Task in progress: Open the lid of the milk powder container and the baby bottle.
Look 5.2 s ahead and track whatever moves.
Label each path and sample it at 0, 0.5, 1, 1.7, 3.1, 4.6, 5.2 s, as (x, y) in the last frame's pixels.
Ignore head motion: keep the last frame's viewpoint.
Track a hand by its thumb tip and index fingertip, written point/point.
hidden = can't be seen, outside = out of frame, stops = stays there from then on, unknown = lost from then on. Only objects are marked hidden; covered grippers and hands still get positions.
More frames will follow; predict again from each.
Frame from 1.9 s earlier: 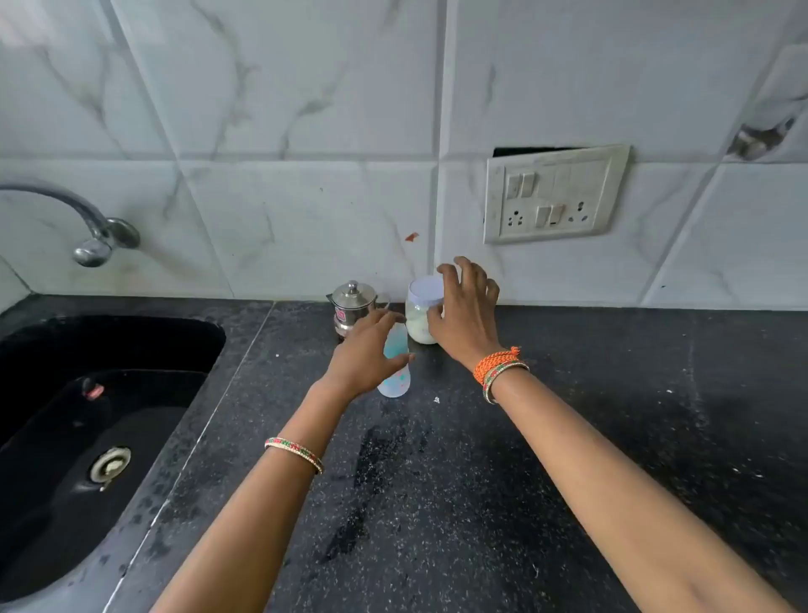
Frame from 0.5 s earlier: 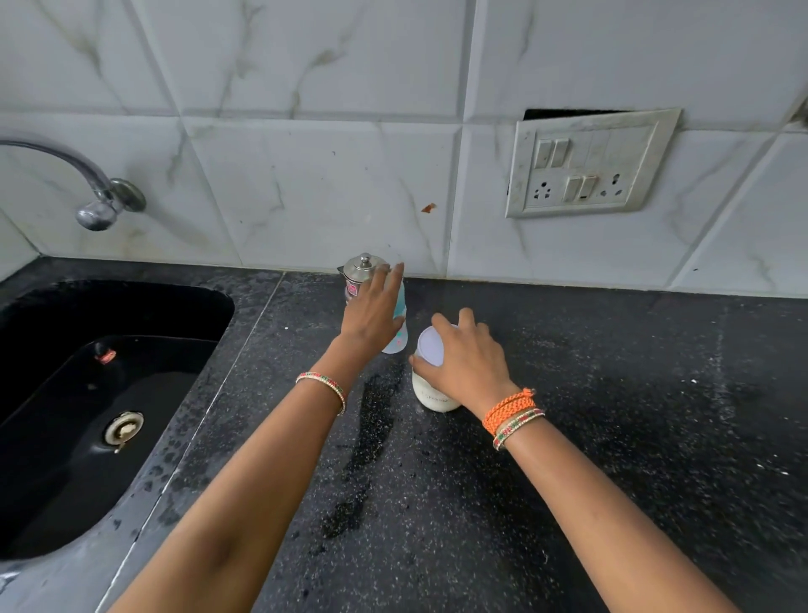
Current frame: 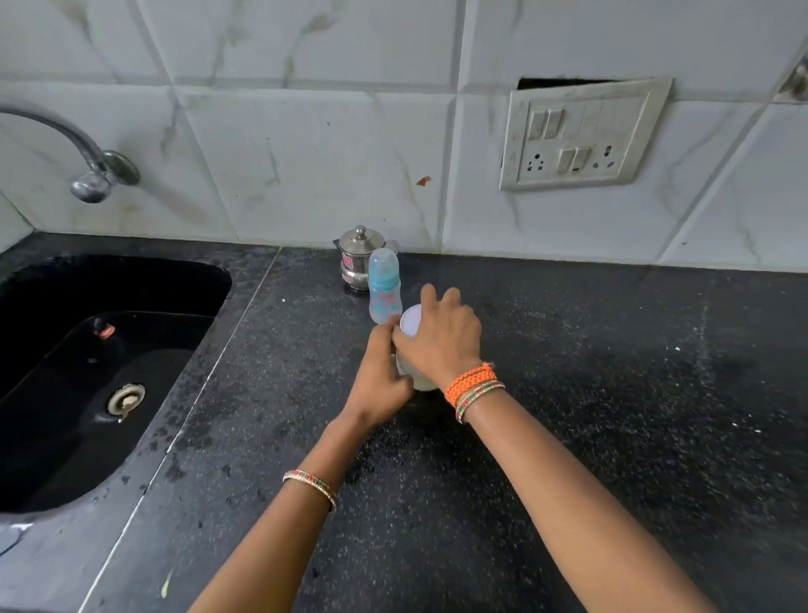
clear milk powder jar: (415, 372) (393, 374) (409, 382) (435, 426) (427, 428) (461, 376) (403, 376)
round white jar lid: (414, 322) (412, 323) (417, 322) (419, 321) (431, 338) (470, 381) (466, 408)
left hand: (414, 376)/(406, 321) (443, 371)/(416, 332) (446, 366)/(418, 326) (449, 371)/(418, 320) (439, 374)/(439, 329) (455, 368)/(421, 295) (363, 309)/(354, 290)
right hand: (397, 323)/(431, 297) (390, 325)/(422, 298) (394, 330)/(419, 294) (399, 337)/(416, 300) (392, 349)/(411, 291) (455, 377)/(479, 378) (395, 284)/(407, 298)

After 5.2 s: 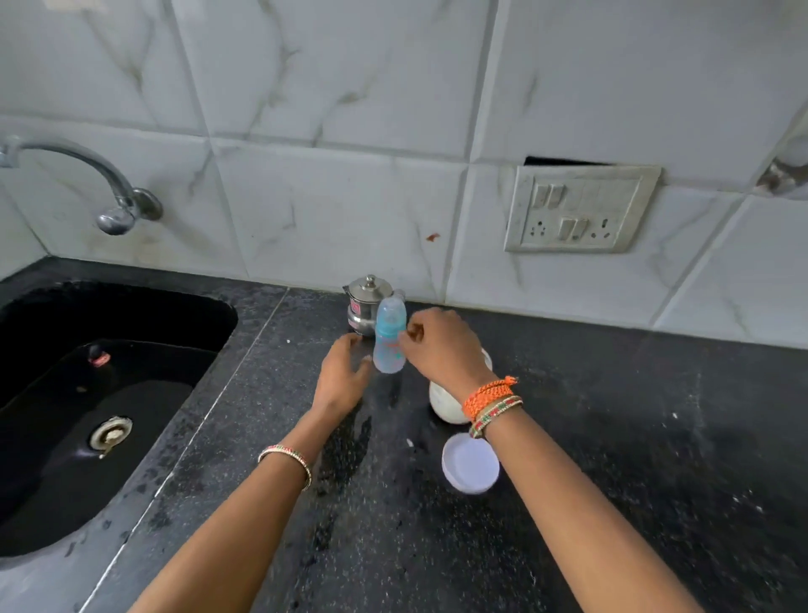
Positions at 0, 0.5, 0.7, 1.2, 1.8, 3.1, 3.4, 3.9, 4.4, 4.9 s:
patterned baby bottle: (389, 354) (364, 389) (366, 414) (347, 454) (349, 447) (319, 462) (315, 457) (308, 428) (317, 413) (321, 405)
clear domed bottle cap: (391, 311) (367, 352) (364, 372) (338, 374) (384, 402) (394, 412) stops
teal bottle ring with nipple: (390, 329) (363, 377) (363, 400) (345, 415) (345, 411) (323, 405) (332, 406) (315, 383) (318, 366) (349, 364)
left hand: (370, 357)/(361, 337) (388, 378)/(366, 352) (384, 407)/(366, 392) (367, 447)/(363, 419) (371, 438)/(359, 410) (317, 460)/(352, 437) (334, 451)/(355, 433) (338, 419)/(344, 390) (336, 398)/(337, 375) (334, 405)/(329, 375)
right hand: (406, 336)/(417, 350) (348, 363)/(363, 353) (351, 394)/(358, 368) (347, 405)/(319, 380) (397, 418)/(376, 382) (308, 418)/(318, 398) (348, 401)/(309, 405) (325, 402)/(302, 375) (303, 389)/(302, 351) (355, 380)/(337, 353)

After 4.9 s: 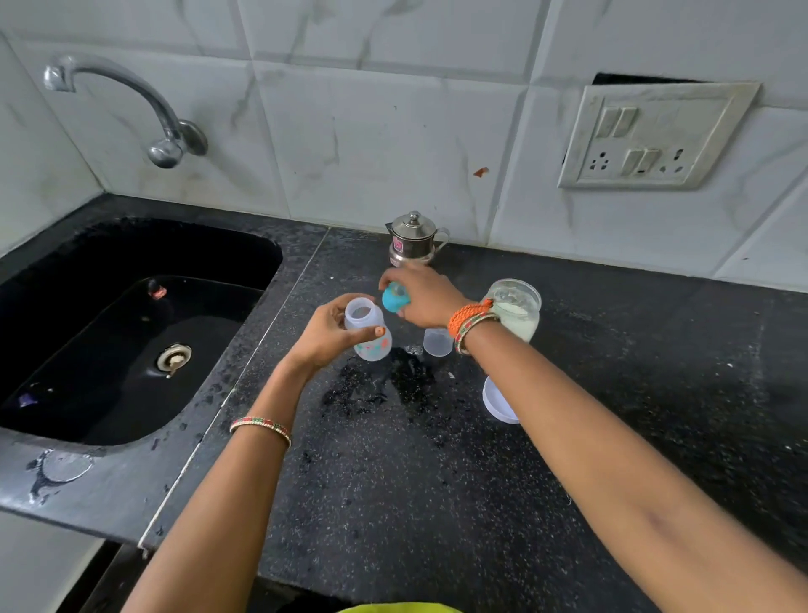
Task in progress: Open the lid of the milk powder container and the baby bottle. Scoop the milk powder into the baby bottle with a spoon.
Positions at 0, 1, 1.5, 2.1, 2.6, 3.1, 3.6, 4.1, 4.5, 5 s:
clear milk powder jar: (513, 312) (513, 312) (526, 327) (520, 322) (518, 322) (514, 323) (513, 323) stops
teal bottle ring with nipple: (395, 297) (395, 322) (394, 334) stops
left hand: (382, 334)/(376, 306) (463, 298)/(465, 272) (506, 330)/(494, 285) stops
right hand: (400, 312)/(383, 285) (526, 307)/(527, 325) (510, 308)/(526, 303) (539, 287)/(533, 283) (527, 296)/(530, 306) (546, 292)/(546, 294) (559, 294)/(556, 297) (556, 298)/(556, 301) (560, 296)/(558, 304) (531, 296)/(529, 291)

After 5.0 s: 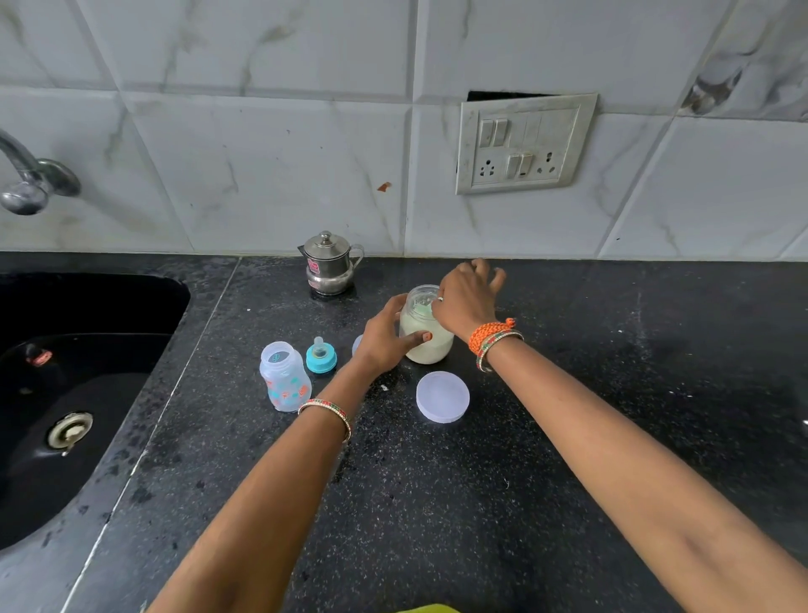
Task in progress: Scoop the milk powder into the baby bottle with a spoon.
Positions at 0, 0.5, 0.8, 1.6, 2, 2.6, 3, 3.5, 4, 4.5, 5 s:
small pale blue scoop: (429, 303) (429, 305) (433, 304) (437, 306) (435, 305) (424, 309) (440, 301) (422, 291) (295, 330) (287, 348) (278, 354)
left hand: (429, 336)/(410, 298) (430, 336)/(411, 298) (428, 336)/(411, 298) (395, 340)/(390, 299) (352, 324)/(366, 293) (333, 336)/(350, 307) (361, 334)/(380, 307) (335, 327)/(350, 298) (254, 399)/(234, 362) (303, 383)/(274, 351) (300, 385)/(276, 357)
right hand: (444, 299)/(443, 294) (453, 297)/(454, 301) (456, 295)/(457, 299) (465, 299)/(460, 305) (462, 302)/(460, 319) (431, 305)/(440, 302) (464, 291)/(465, 304) (445, 285)/(447, 303) (319, 321)/(331, 339) (306, 328)/(307, 326) (320, 356)/(303, 363)

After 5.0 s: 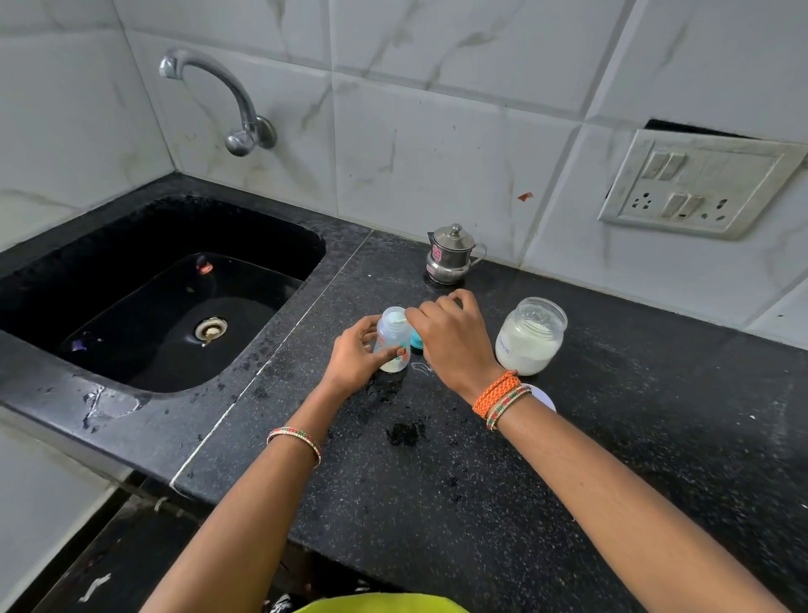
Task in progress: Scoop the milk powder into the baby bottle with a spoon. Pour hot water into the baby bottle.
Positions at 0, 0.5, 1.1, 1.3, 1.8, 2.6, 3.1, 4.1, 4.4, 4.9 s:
patterned baby bottle: (394, 341) (394, 341) (394, 341) (393, 341) (393, 341) (393, 341) (393, 341) (393, 341) (396, 340) (396, 319)
small pale blue scoop: (399, 316) (400, 317) (402, 318) (411, 303) (563, 305) (533, 322) hidden hidden hidden hidden
small lidded steel pot: (451, 254) (451, 254) (451, 254) (451, 254) (451, 254) (451, 254) (452, 250) (463, 278) (463, 294) (456, 303)
left hand: (403, 351)/(389, 321) (403, 352)/(390, 322) (403, 353)/(391, 323) (401, 353)/(389, 323) (515, 340)/(480, 277) (525, 333)/(511, 282) (434, 237)/(434, 217) (396, 339)/(390, 290) (414, 343)/(388, 299) (419, 328)/(401, 299)
right hand: (434, 330)/(417, 331) (436, 331)/(422, 323) (436, 331)/(420, 317) (449, 310)/(433, 293) (600, 319)/(593, 313) (549, 306)/(545, 307) (465, 258)/(474, 251) (491, 277)/(503, 275) (492, 289)/(505, 282) (480, 288)/(488, 279)

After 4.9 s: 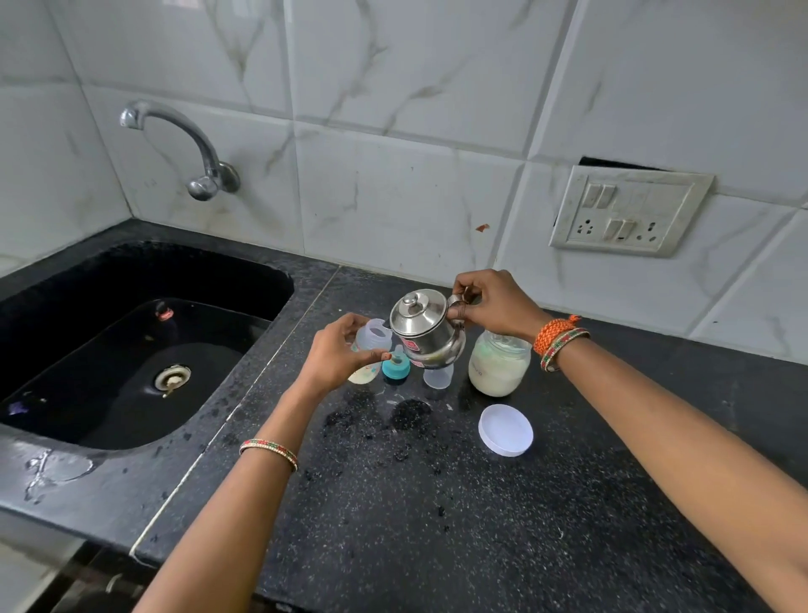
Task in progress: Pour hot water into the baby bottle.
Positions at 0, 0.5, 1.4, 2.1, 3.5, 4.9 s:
patterned baby bottle: (370, 350) (372, 352) (369, 355) (368, 358) (375, 365) (375, 314)
small lidded steel pot: (428, 329) (427, 323) (427, 317) (426, 317) (433, 313) (439, 264)
left hand: (393, 357)/(373, 329) (394, 358)/(377, 329) (391, 361)/(374, 333) (390, 365)/(374, 336) (393, 366)/(377, 342) (379, 307)/(381, 290)
right hand: (449, 313)/(456, 304) (436, 298)/(440, 289) (429, 288)/(436, 281) (426, 289)/(427, 279) (431, 275)/(432, 267) (444, 222)/(444, 216)

